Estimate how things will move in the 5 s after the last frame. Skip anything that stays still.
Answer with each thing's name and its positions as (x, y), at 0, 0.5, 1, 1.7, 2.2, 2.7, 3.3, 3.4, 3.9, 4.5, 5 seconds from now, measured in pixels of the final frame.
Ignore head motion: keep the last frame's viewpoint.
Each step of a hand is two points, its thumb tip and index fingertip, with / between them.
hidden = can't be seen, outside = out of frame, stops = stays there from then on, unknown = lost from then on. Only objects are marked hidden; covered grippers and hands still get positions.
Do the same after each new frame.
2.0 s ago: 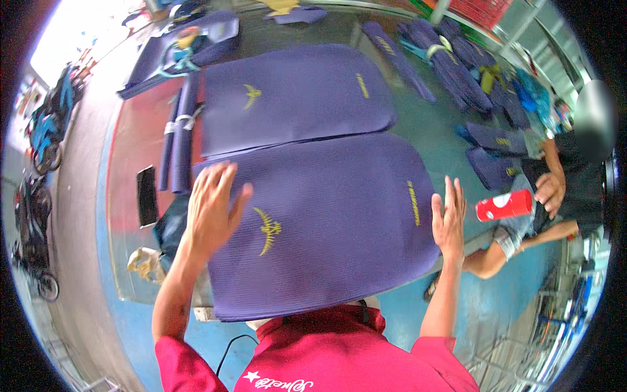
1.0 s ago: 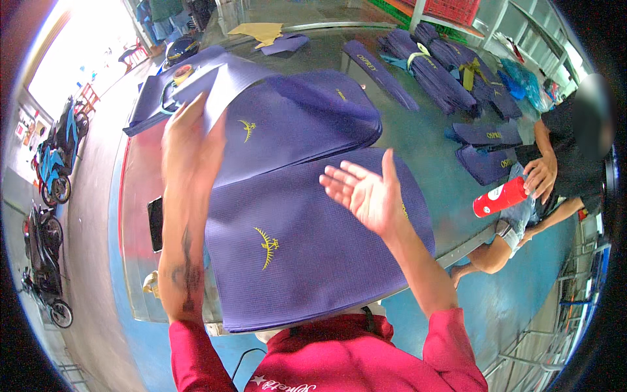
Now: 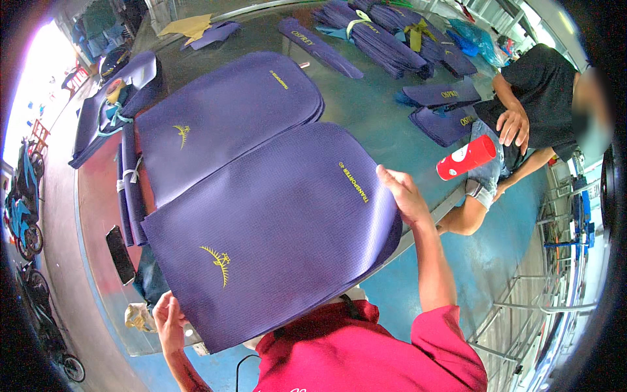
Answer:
purple fabric panel with yellow logo: (230, 113) (230, 113) (230, 113) (230, 113) (230, 113) (230, 113) (230, 113) (230, 113) (227, 110) (239, 100) (157, 47)
left hand: (172, 298)/(174, 292) (168, 285)/(172, 287) (179, 288)/(162, 268) (188, 285)/(166, 264) (190, 288)/(165, 265) (172, 272)/(147, 251) (180, 187)/(150, 185) (181, 187)/(152, 186) (159, 173)/(151, 173) (167, 100)/(167, 104) (24, 159)/(36, 117)
right hand: (374, 174)/(372, 183) (373, 181)/(382, 179) (377, 166)/(380, 149) (323, 134)/(318, 120) (325, 128)/(319, 119) (379, 125)/(355, 123) (392, 134)/(370, 129) (393, 134)/(371, 129) (388, 135)/(370, 129) (387, 125)/(366, 124) (413, 65)/(343, 80)

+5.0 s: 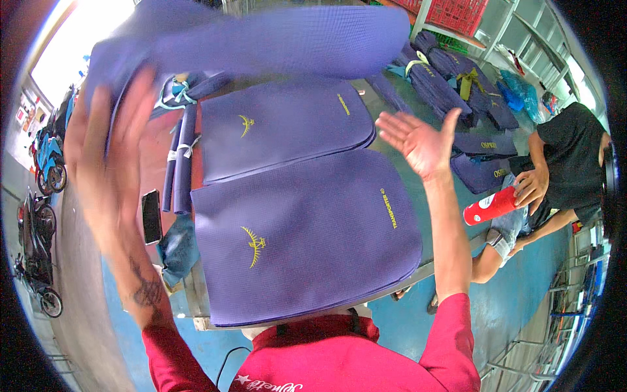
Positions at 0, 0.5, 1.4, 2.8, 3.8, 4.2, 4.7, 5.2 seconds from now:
purple fabric panel with yellow logo: (245, 44) (275, 217) (304, 254) (312, 237) stops
purple fabric panel with yellow logo: (289, 120) (289, 120) (289, 120) (289, 120) (289, 120) (289, 120) (288, 113) (246, 70)
left hand: (114, 89)/(126, 61) (195, 296)/(194, 275) (196, 274)/(201, 259) (202, 254)/(197, 247) (203, 160)/(199, 159) (223, 163)/(199, 154) (232, 128)/(231, 124) (138, 112)/(140, 73)
right hand: (457, 111)/(395, 114) (377, 127)/(358, 155) (407, 213)/(413, 223) (413, 205)/(416, 208) (435, 213)/(417, 204) (431, 213)/(418, 204) (454, 195)/(438, 180) (427, 125)/(374, 131)

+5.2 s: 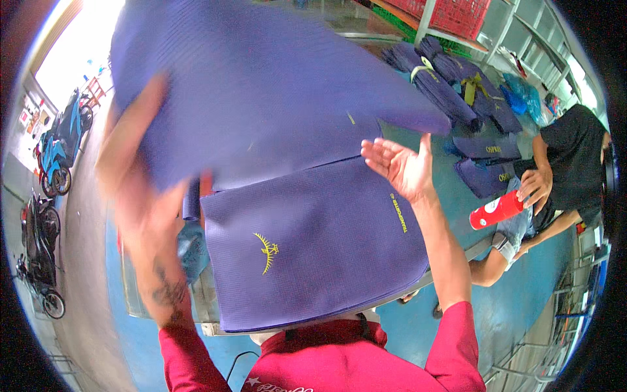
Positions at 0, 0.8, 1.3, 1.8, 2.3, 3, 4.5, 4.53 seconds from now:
purple fabric panel with yellow logo: (265, 83) (310, 239) (314, 242) (313, 244) (313, 243) (314, 242) hidden hidden
purple fabric panel with yellow logo: (287, 130) (287, 130) (287, 130) (287, 130) (287, 130) (287, 130) (297, 234) (303, 239)
left hand: (153, 121)/(153, 82) (210, 261)/(206, 272) (211, 261)/(209, 266) (208, 258)/(205, 263) (210, 257)/(206, 260) (211, 182)/(206, 181) (183, 285)/(173, 259) (192, 291)/(183, 268)
right hand: (430, 132)/(379, 139) (408, 199)/(411, 205) (415, 198)/(417, 203) (417, 207)/(420, 212) (418, 208)/(422, 212) (420, 200)/(424, 204) (409, 169)/(397, 167) (406, 179)/(399, 177)

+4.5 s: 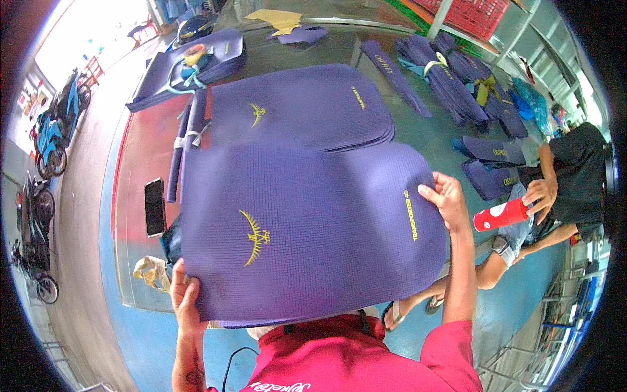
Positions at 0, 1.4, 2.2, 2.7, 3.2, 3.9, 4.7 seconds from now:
purple fabric panel with yellow logo: (304, 108) (304, 108) (304, 108) (310, 108) (313, 59) (319, 234) (321, 237)
left hand: (194, 280)/(185, 254) (213, 244)/(209, 251) (224, 149)/(211, 137) (230, 116)/(222, 111) (178, 72)/(185, 51) (210, 257)/(213, 266) (213, 259)/(210, 263)
right hand: (426, 178)/(418, 175) (432, 204)/(433, 208) (432, 196)/(436, 200) (427, 189)/(429, 191) (457, 149)/(404, 149) (434, 199)/(438, 194) (437, 198)/(438, 197)

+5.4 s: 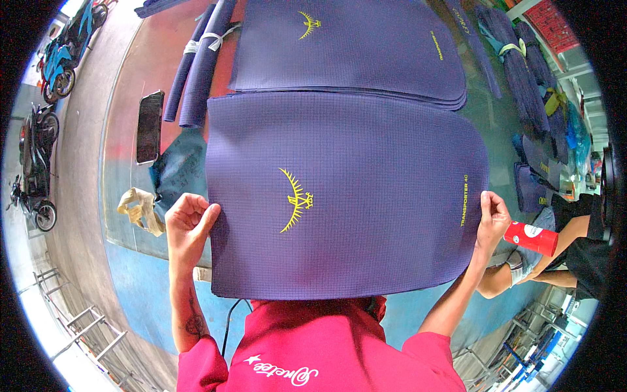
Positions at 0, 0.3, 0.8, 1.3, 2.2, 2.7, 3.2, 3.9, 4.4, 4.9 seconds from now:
purple fabric panel with yellow logo: (355, 39) (355, 39) (355, 39) (355, 39) (364, 38) (377, 39) (397, 114) (344, 189) (357, 192) (357, 189)
left hand: (215, 205)/(208, 207) (216, 206)/(208, 207) (336, 252)/(346, 203) (286, 97)/(274, 53) (252, 40)/(237, 36) outside (130, 180)/(119, 125) (198, 221)/(195, 193) (205, 195)/(207, 201) (210, 189)/(209, 195)
right hand: (485, 193)/(485, 192) (485, 191)/(485, 190) (446, 193)/(457, 167) (427, 202)/(445, 163) (427, 199)/(445, 163) (427, 200)/(447, 165) (539, 221)/(513, 189) (479, 192)/(477, 187) (483, 198)/(483, 203) (482, 199)/(483, 202)

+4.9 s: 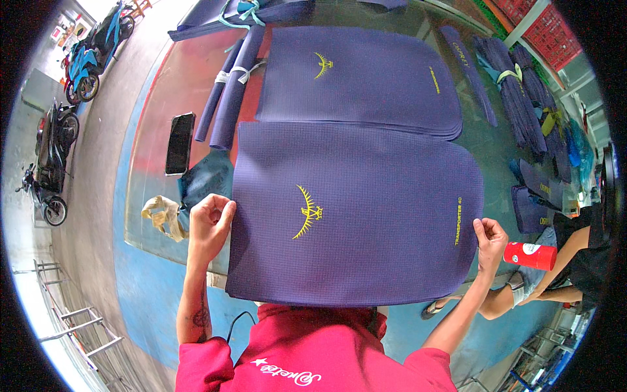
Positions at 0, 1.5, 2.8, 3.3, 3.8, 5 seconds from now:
purple fabric panel with yellow logo: (365, 76) (365, 76) (359, 131) (359, 213) (352, 222) (353, 222)
left hand: (234, 202)/(232, 208) (279, 87)/(259, 79) (204, 102)/(193, 69) (235, 252)/(234, 226) (226, 221)/(225, 225) (230, 218)/(226, 215)
right hand: (478, 220)/(479, 224) (489, 210)/(477, 198) (522, 184)/(480, 165) (473, 252)/(477, 237) (479, 240)/(480, 239) (479, 237)/(479, 240)

